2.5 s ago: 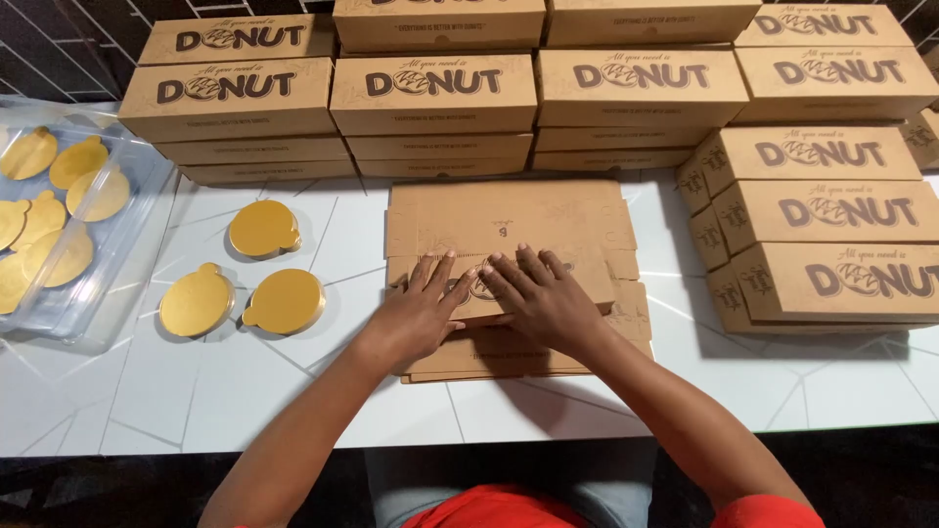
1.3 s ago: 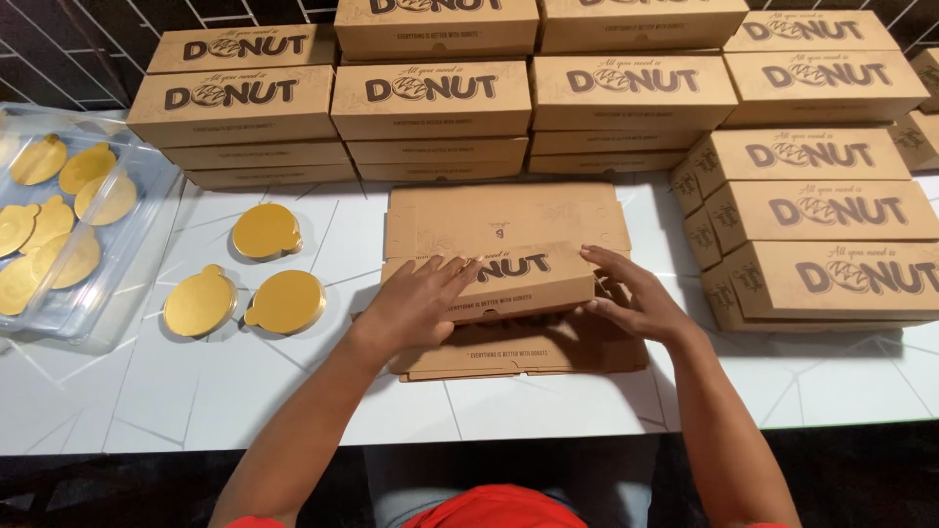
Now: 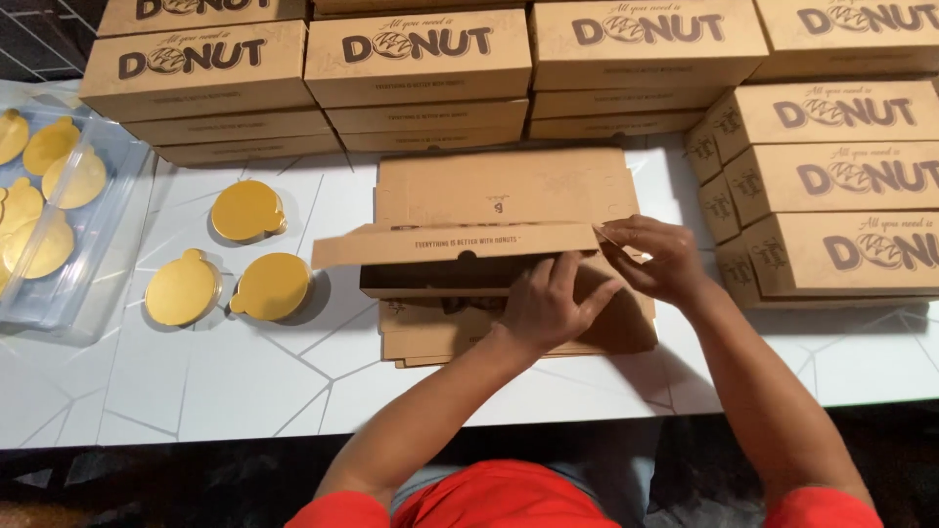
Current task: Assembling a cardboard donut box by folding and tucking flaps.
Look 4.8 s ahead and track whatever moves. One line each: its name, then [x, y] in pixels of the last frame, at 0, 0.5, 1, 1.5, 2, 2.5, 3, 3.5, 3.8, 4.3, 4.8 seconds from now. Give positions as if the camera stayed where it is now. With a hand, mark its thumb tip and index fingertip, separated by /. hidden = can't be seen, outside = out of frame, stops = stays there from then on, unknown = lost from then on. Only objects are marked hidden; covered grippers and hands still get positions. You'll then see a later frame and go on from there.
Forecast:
brown cardboard donut box: [477, 257] [471, 260] [462, 256] [455, 246] [451, 246] [453, 247] [455, 246] [459, 245] [464, 244] [470, 246] [471, 248]
left hand: [620, 290]/[581, 263] [603, 269]/[572, 273] [568, 258]/[568, 261] [558, 265]/[558, 265] [559, 269]/[557, 266] [560, 269]/[555, 268] [566, 252]/[559, 248] [550, 254]/[552, 254] [556, 260]/[556, 263] [560, 259]/[558, 262] [556, 262]/[551, 269]
right hand: [602, 244]/[595, 236] [604, 251]/[596, 241] [592, 248]/[588, 241] [572, 258]/[576, 217] [568, 254]/[565, 234] [567, 251]/[565, 234] [575, 237]/[576, 227] [580, 238]/[576, 234] [584, 246]/[579, 244] stops

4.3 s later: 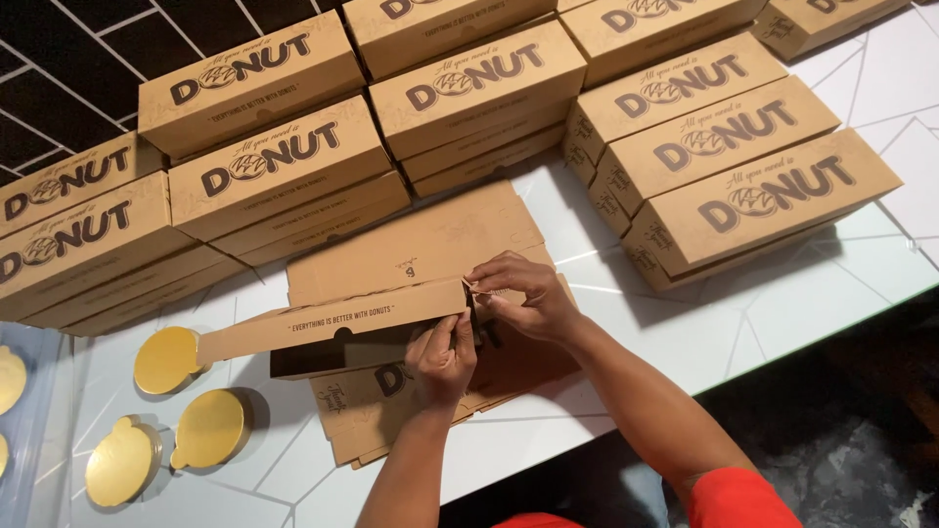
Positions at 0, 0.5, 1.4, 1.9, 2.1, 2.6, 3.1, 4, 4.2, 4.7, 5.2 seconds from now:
brown cardboard donut box: [370, 329] [372, 330] [371, 328] [368, 332] [367, 333] [373, 335] [397, 326] [392, 326] [403, 320] [418, 318] [413, 330]
left hand: [464, 309]/[463, 312] [464, 312]/[462, 319] [467, 311]/[463, 313] [466, 318]/[469, 320] [444, 340]/[453, 332] [425, 287]/[434, 265] [446, 284]/[452, 250] [406, 298]/[417, 273] [390, 292]/[391, 294] [366, 321]/[371, 317] [314, 399]/[269, 359]
right hand: [478, 296]/[476, 292] [480, 297]/[476, 293] [479, 301]/[474, 297] [483, 298]/[472, 288] [482, 296]/[473, 285] [474, 292]/[469, 283] [505, 281]/[485, 242] [508, 270]/[473, 244] [508, 269]/[489, 229] [521, 264]/[515, 210] [522, 259]/[502, 235]

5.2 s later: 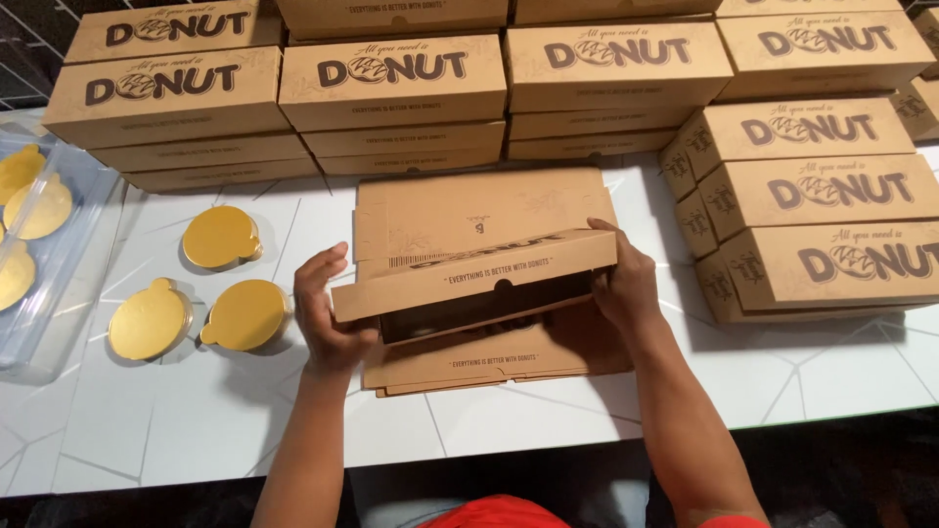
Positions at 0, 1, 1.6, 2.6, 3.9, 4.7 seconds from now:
brown cardboard donut box: [484, 283] [485, 283] [471, 280] [473, 285] [477, 285] [465, 273]
left hand: [378, 317]/[347, 265] [386, 294]/[402, 273] [390, 291]/[407, 278] [387, 288]/[399, 282] [389, 289]/[397, 281] [375, 283]/[381, 275]
right hand: [602, 249]/[592, 220] [602, 258]/[602, 215] [552, 282]/[549, 251] [568, 281]/[565, 250] [577, 277]/[567, 245] [546, 274]/[540, 229]

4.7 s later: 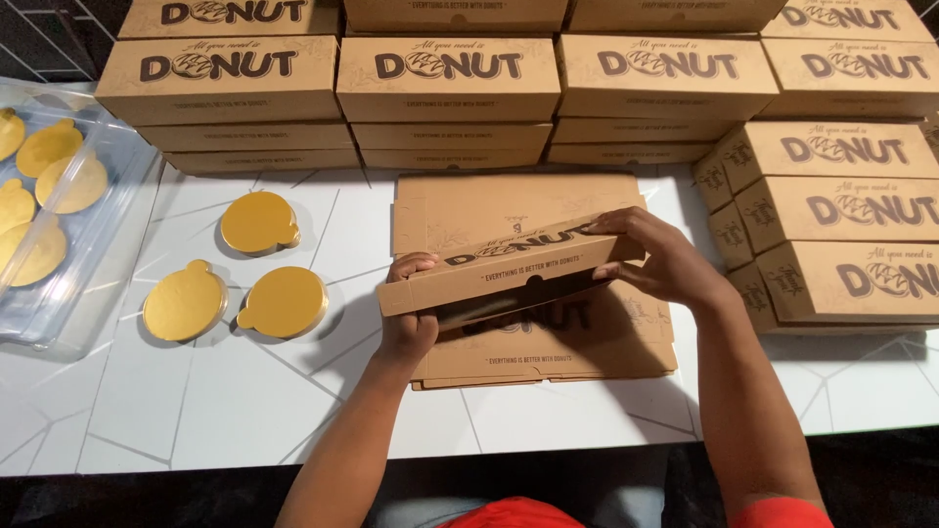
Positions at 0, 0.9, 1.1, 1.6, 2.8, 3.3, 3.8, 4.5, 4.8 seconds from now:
brown cardboard donut box: [514, 271] [516, 249] [527, 262] [548, 274] [481, 231] [476, 232] [474, 254] [472, 221] [468, 222]
left hand: [424, 276]/[430, 269] [452, 301]/[441, 277] [492, 343]/[482, 292] [521, 388]/[525, 303] [567, 302]/[544, 218] [564, 257]/[541, 213] [550, 299]/[543, 241] [562, 281]/[571, 227] [577, 271]/[578, 241]
right hand: [593, 276]/[590, 231] [594, 236]/[624, 178] [585, 243]/[608, 180] [603, 252]/[604, 214] [564, 271]/[581, 221] [564, 273]/[588, 225] [565, 276]/[589, 217] [565, 268]/[569, 259] [563, 267]/[570, 258]

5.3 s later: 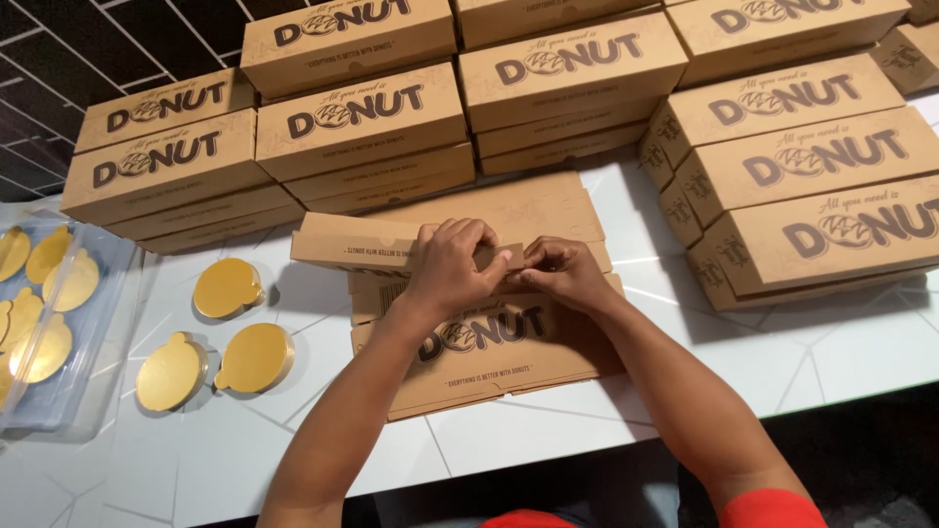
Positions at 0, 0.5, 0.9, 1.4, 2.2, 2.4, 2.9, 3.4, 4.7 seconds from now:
left hand: [506, 258]/[492, 249] [494, 246]/[484, 244] [482, 281]/[512, 242] [483, 293]/[477, 255] [487, 285]/[484, 270] [490, 279]/[481, 269] [488, 275]/[487, 267] [484, 264]/[489, 250] [492, 267]/[505, 263]

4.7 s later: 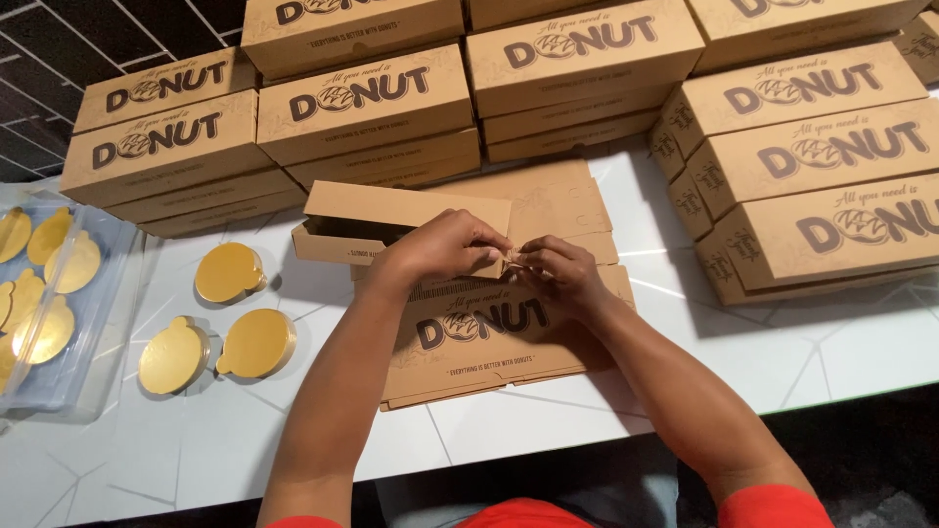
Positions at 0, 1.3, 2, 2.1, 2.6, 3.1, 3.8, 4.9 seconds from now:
brown cardboard donut box: [403, 230] [406, 234] [419, 239] [424, 236] [449, 261] [447, 285] [458, 270] [456, 263]
left hand: [498, 255]/[511, 251] [491, 284]/[502, 262] [501, 293]/[498, 278] [491, 282]/[489, 264] [361, 274]/[342, 242] [373, 321]/[367, 341] [381, 326]/[349, 292] [386, 310]/[362, 288]
right hand: [518, 259]/[520, 261] [516, 279]/[518, 277] [516, 291]/[512, 286] [523, 291]/[521, 289] [569, 242]/[561, 255] [542, 279]/[558, 292] [557, 283]/[566, 243] [555, 275]/[573, 223]

